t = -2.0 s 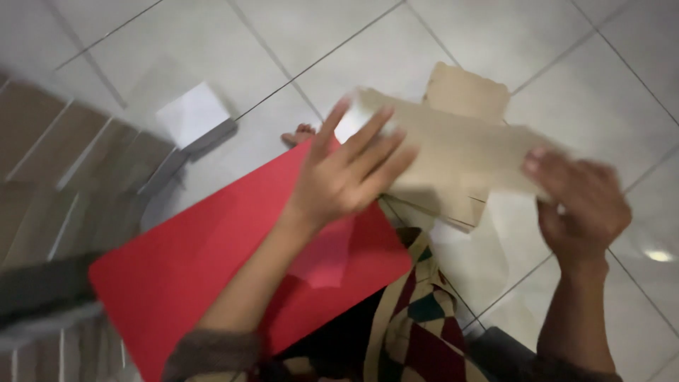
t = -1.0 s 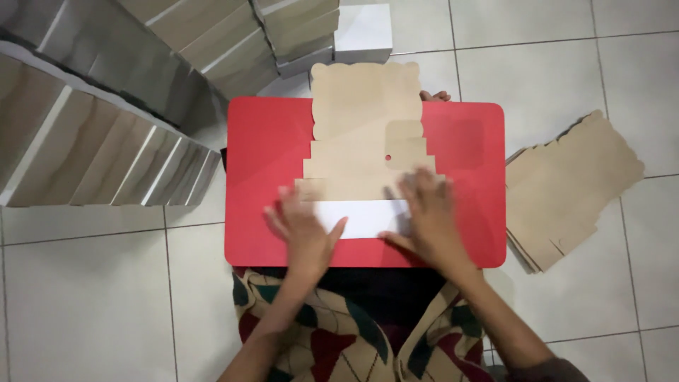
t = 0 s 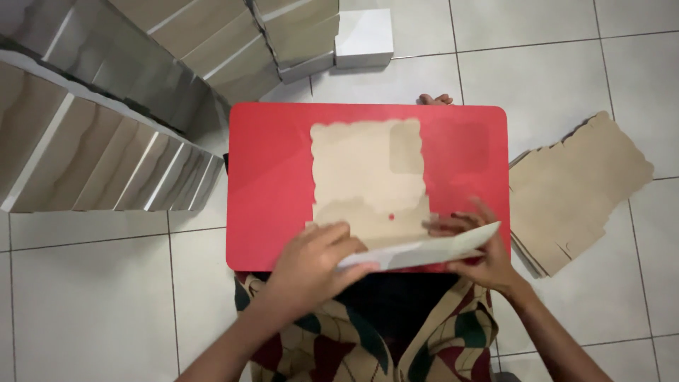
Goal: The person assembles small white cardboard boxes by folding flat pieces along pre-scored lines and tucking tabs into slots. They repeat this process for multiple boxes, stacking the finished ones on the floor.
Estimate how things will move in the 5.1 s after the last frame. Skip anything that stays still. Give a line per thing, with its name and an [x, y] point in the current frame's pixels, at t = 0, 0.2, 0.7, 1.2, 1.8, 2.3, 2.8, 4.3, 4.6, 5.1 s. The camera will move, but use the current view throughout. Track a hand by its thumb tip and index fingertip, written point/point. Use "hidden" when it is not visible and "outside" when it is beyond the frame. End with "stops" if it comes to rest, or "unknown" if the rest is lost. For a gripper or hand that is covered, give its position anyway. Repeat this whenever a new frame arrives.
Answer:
white and brown cardboard box blank: [373, 207] [378, 196] [368, 194] [376, 188] [372, 193] [375, 196] [377, 197] [368, 162] [371, 165] [362, 173]
left hand: [374, 270]/[361, 255] [360, 199]/[358, 158] [380, 205]/[376, 169] [357, 187]/[352, 153] [382, 180]/[376, 147] [338, 176]/[302, 146] [323, 178]/[295, 148] [395, 283]/[384, 199] [349, 248]/[308, 183] [327, 249]/[321, 242]
right hand: [447, 270]/[464, 204] [436, 232]/[444, 227] [369, 209]/[380, 172] [404, 182]/[409, 159] [386, 181]/[376, 147] [426, 175]/[444, 141] [444, 180]/[478, 147] [366, 248]/[385, 199] [396, 253]/[439, 187] [424, 217]/[426, 189]

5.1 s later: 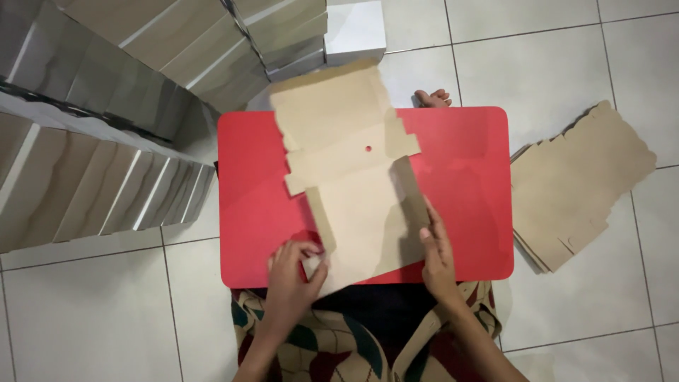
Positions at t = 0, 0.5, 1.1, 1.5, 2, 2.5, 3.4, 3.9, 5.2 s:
white and brown cardboard box blank: [359, 183] [357, 179] [363, 168] [366, 180] [362, 172] [362, 171] [362, 177] [361, 195] [355, 170]
left hand: [325, 263]/[319, 255] [346, 258]/[289, 218] [387, 252]/[377, 204] [345, 248]/[340, 194] [451, 251]/[410, 184] [448, 280]/[418, 190] [438, 267]/[419, 201] [410, 225]/[402, 218] [284, 216]/[231, 178]
right hand: [425, 229]/[426, 198] [409, 240]/[412, 205] [372, 245]/[377, 210] [409, 216]/[436, 175] [419, 128]/[427, 124] [403, 119]/[409, 125] [409, 167]/[418, 169] [420, 191]/[429, 193] [385, 147]/[393, 143]

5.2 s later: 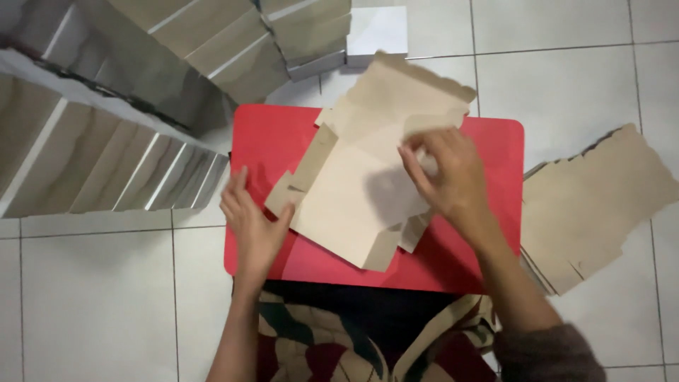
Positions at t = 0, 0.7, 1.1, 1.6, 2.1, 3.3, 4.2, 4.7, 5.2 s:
white and brown cardboard box blank: [366, 170] [363, 176] [368, 168] [368, 172] [382, 159] [388, 138] [354, 152] [363, 142] [373, 124]
left hand: [293, 209]/[244, 167] [299, 230]/[298, 228] [305, 182]/[310, 173] [297, 182]/[301, 164] [322, 170]/[318, 140] [351, 141]/[342, 109] [422, 264]/[410, 207] [383, 207]/[377, 194] [380, 186]/[386, 173]
right hand: [399, 149]/[407, 146] [332, 126]/[320, 113] [335, 124]/[325, 113] [343, 142]/[334, 134] [338, 148]/[319, 116] [420, 175]/[432, 146] [414, 179]/[416, 162] [413, 187]/[430, 162] [386, 196]/[386, 194]

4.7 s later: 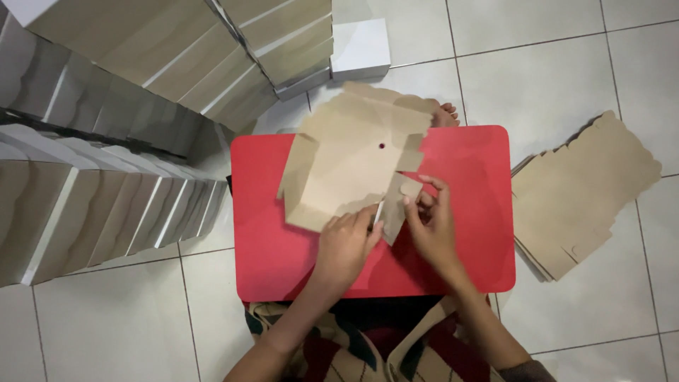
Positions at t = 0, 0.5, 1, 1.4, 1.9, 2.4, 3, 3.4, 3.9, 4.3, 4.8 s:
white and brown cardboard box blank: [355, 164] [364, 146] [360, 140] [355, 143] [357, 153] [372, 158] [358, 159] [338, 163] [342, 134] [362, 134] [370, 132]
left hand: [382, 225]/[375, 212] [376, 207]/[380, 192] [379, 216]/[380, 198] [371, 210]/[374, 195] [379, 221]/[382, 206] [388, 245]/[392, 230] [392, 243]/[392, 228] [368, 219]/[369, 180] [370, 206]/[380, 179] [370, 200]/[376, 173] [374, 204]/[377, 179]
right hand: [407, 203]/[421, 178] [383, 211]/[382, 209] [395, 201]/[391, 203] [384, 199]/[387, 200] [382, 204]/[389, 207] [435, 152]/[443, 137] [413, 136]/[417, 109] [381, 205]/[386, 203] [405, 118]/[395, 97] [402, 168]/[398, 150] [407, 170]/[411, 136]

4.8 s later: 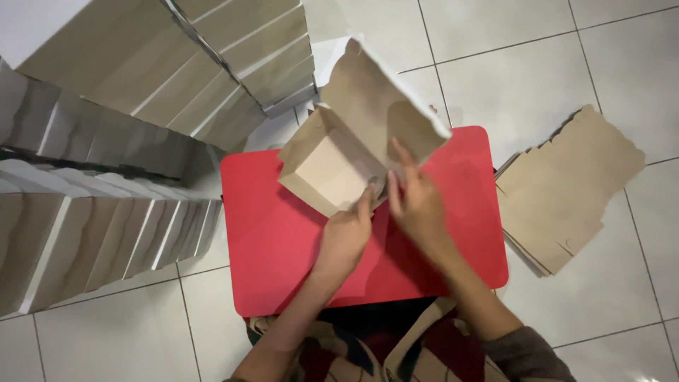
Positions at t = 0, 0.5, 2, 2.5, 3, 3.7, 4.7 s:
white and brown cardboard box blank: [355, 143] [350, 147] [314, 205] [317, 191] [314, 194] [338, 208] [357, 197]
left hand: [366, 212]/[366, 187] [378, 199]/[371, 180] [366, 195]/[343, 176] [356, 195]/[330, 178] [375, 204]/[345, 181] [370, 228]/[357, 188] [288, 279]/[317, 241]
right hand: [394, 177]/[394, 144] [389, 189]/[395, 166] [377, 191]/[381, 185] [365, 190]/[369, 193] [360, 191]/[363, 184] [486, 158]/[486, 167] [454, 135]/[434, 116]

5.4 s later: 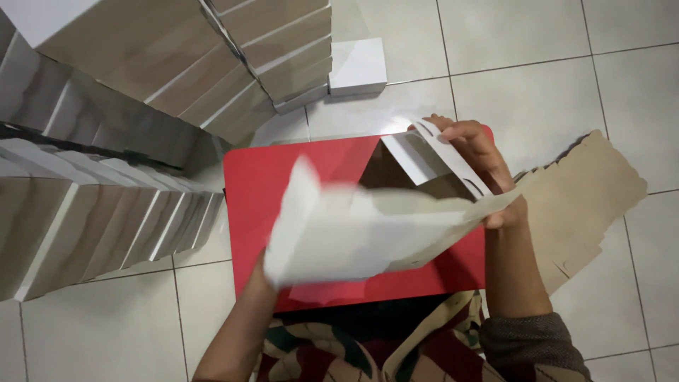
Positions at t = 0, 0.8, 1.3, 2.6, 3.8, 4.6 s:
white and brown cardboard box blank: [398, 207] [395, 195] [344, 166] [327, 156] [319, 152] [349, 166]
left hand: [255, 281]/[354, 248] [397, 282]/[403, 211] [362, 216]/[384, 198] [336, 161]/[332, 147] [352, 169]/[346, 149] [384, 224]/[376, 175]
right hand: [485, 235]/[446, 139] [412, 244]/[408, 166] [393, 190]/[429, 119] [384, 180]/[390, 168] [360, 164]/[361, 162] [379, 185]/[429, 130]

